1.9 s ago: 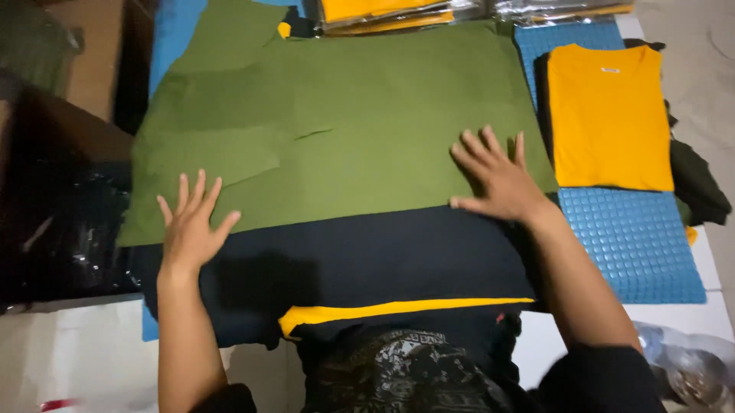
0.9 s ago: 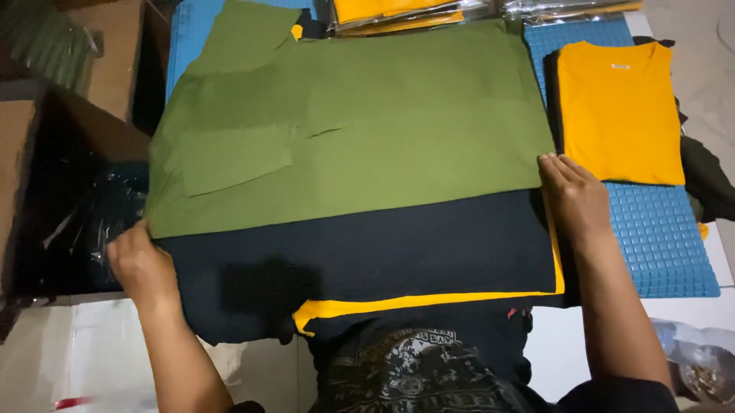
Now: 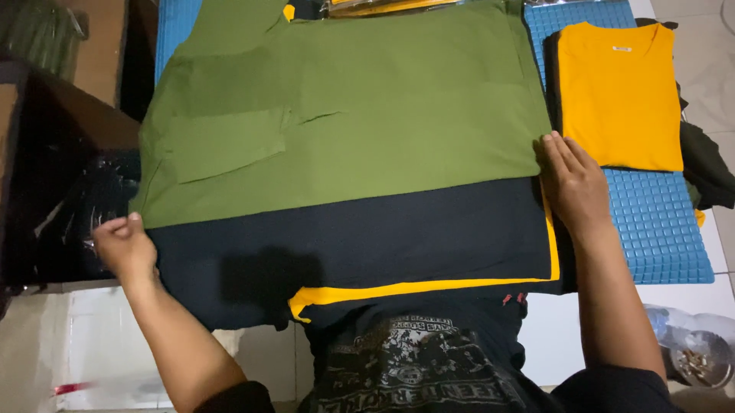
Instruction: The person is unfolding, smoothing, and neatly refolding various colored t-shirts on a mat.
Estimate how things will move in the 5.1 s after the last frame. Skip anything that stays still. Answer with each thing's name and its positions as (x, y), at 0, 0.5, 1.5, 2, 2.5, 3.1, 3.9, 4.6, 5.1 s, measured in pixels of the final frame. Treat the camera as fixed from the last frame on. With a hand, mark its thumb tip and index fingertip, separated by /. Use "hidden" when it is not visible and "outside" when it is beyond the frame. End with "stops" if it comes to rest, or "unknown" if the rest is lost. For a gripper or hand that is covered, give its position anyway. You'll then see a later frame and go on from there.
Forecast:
olive green t-shirt: (348, 112) (347, 113) (349, 154) (349, 160) (344, 155) (331, 162) (347, 173) (336, 195) (369, 201)
left hand: (132, 218)/(121, 223) (179, 219)/(152, 194) (161, 265)/(169, 224) (168, 254)/(165, 230) (237, 177)/(223, 144) (313, 64)/(309, 60) (297, 108)/(296, 101) (221, 144)/(225, 127) (149, 161)/(145, 164)
right hand: (543, 164)/(546, 137) (529, 166)/(527, 140) (560, 213)/(538, 187) (544, 186)/(548, 147) (502, 51)/(502, 23) (484, 42)/(509, 42) (557, 69)/(554, 61) (474, 142)/(494, 124) (290, 93)/(307, 71)

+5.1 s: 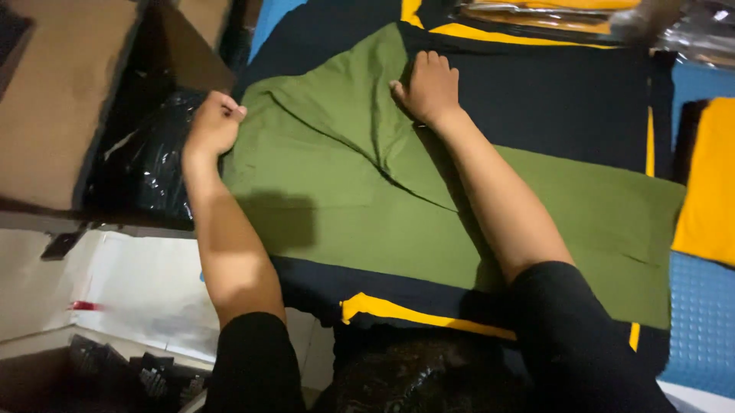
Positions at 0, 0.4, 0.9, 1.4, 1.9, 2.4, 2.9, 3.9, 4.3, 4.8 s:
olive green t-shirt: (436, 212) (423, 202) (417, 196) (419, 216) (416, 204) (425, 203) (431, 204) (435, 202) (435, 202) (421, 200)
left hand: (239, 112)/(234, 113) (232, 120)/(233, 118) (221, 127)/(232, 120) (218, 125)/(229, 110) (207, 113)/(224, 101) (365, 233)/(361, 217) (351, 227)/(346, 218) (310, 157)/(305, 123) (255, 178)/(256, 153) (277, 247)/(282, 238)
right hand: (395, 82)/(421, 65) (420, 64)/(411, 55) (334, 258)/(292, 228) (321, 306)/(300, 277) (487, 229)/(493, 202) (619, 239)/(626, 215) (646, 264)/(646, 238) (572, 196)/(606, 163) (511, 199)/(538, 148) (357, 242)/(363, 235)

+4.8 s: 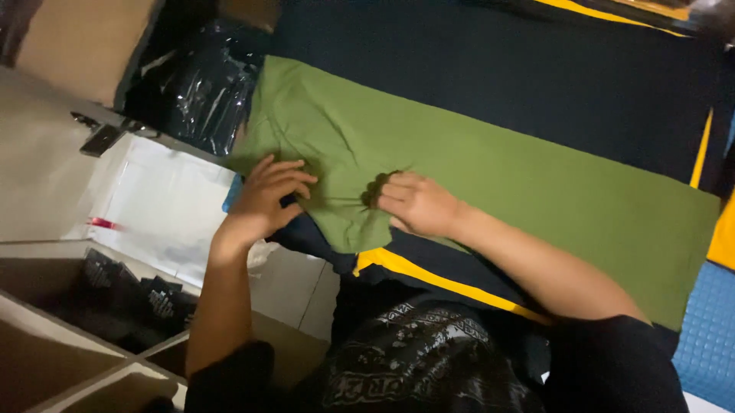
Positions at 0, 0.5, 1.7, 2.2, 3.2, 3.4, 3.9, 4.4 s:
olive green t-shirt: (454, 178) (448, 183) (465, 183) (464, 181) (462, 187) (467, 190) (458, 190) (462, 176)
left hand: (298, 208)/(304, 200) (296, 183)/(283, 182) (263, 133)/(256, 144) (273, 123)/(264, 133) (312, 157)/(288, 124) (307, 173)/(302, 143) (280, 183)/(297, 174) (295, 141)/(277, 135)
right hand: (380, 213)/(387, 207) (368, 234)/(369, 231) (358, 188)/(353, 136) (331, 205)/(320, 159) (353, 273)/(327, 220) (377, 280)/(333, 242) (337, 253)/(335, 242) (376, 155)/(383, 122)

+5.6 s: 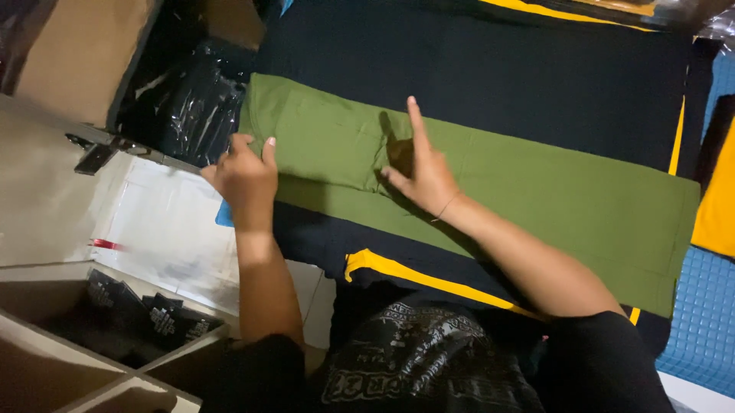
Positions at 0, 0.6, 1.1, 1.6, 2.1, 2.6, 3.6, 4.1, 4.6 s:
olive green t-shirt: (459, 184) (452, 183) (452, 183) (452, 183) (476, 179) (453, 173) (432, 166) (419, 168) (396, 164)
left hand: (275, 142)/(250, 142) (369, 156)/(347, 115) (349, 138)/(332, 105) (418, 142)/(405, 100) (608, 241)/(639, 201) (590, 242)/(624, 215) (476, 136)/(485, 155) (485, 178)/(483, 144) (454, 170)/(444, 133)
right hand: (390, 172)/(415, 100) (442, 179)/(464, 134) (612, 191)/(651, 165) (648, 172)/(676, 169) (694, 184)/outside (671, 208)/(691, 208) (529, 192)/(532, 137) (635, 141)/(652, 113) (560, 161)/(577, 135)

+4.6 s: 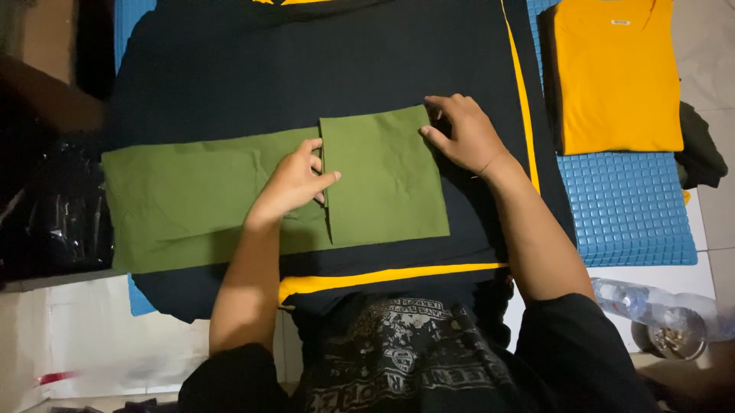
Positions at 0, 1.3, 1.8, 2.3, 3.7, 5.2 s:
olive green t-shirt: (278, 193) (276, 193) (277, 190) (280, 194) (278, 199) (423, 158)
left hand: (335, 176)/(316, 144) (357, 216)/(341, 174) (347, 221)/(333, 184) (334, 193)/(320, 167) (362, 228)/(352, 187) (485, 174)/(464, 128)
right hand: (425, 130)/(428, 102) (413, 196)/(441, 149) (421, 172)/(434, 160) (423, 165)/(436, 150) (408, 204)/(432, 161) (585, 110)/(569, 89)

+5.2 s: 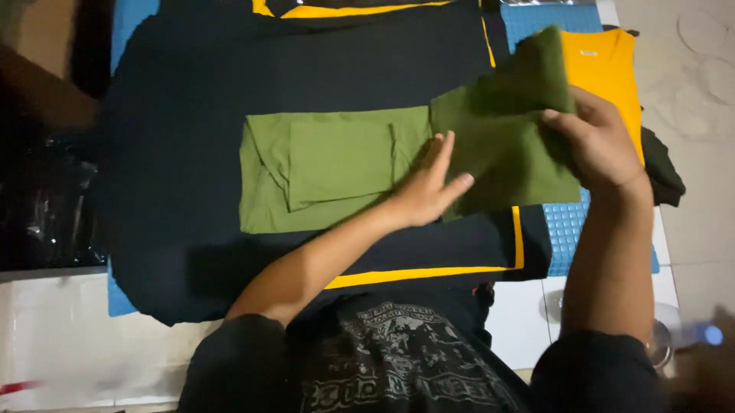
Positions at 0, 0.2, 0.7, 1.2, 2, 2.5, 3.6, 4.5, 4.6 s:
olive green t-shirt: (408, 155) (392, 167) (356, 167) (330, 168) (342, 151) (369, 109) stops
left hand: (466, 176)/(449, 134) (405, 140)/(418, 123) (343, 168)/(341, 146) (269, 177)/(261, 157) (355, 171)/(325, 144) (290, 89)/(282, 88) (328, 143)/(314, 139) (334, 167)/(317, 172) (331, 177)/(318, 181)
right hand: (556, 120)/(542, 101) (488, 128)/(472, 104) (395, 132)/(392, 118) (405, 137)/(424, 144) (386, 139)/(389, 137) (365, 201)/(368, 173) (428, 139)/(432, 141) (420, 157)/(437, 167) (420, 170)/(438, 178)

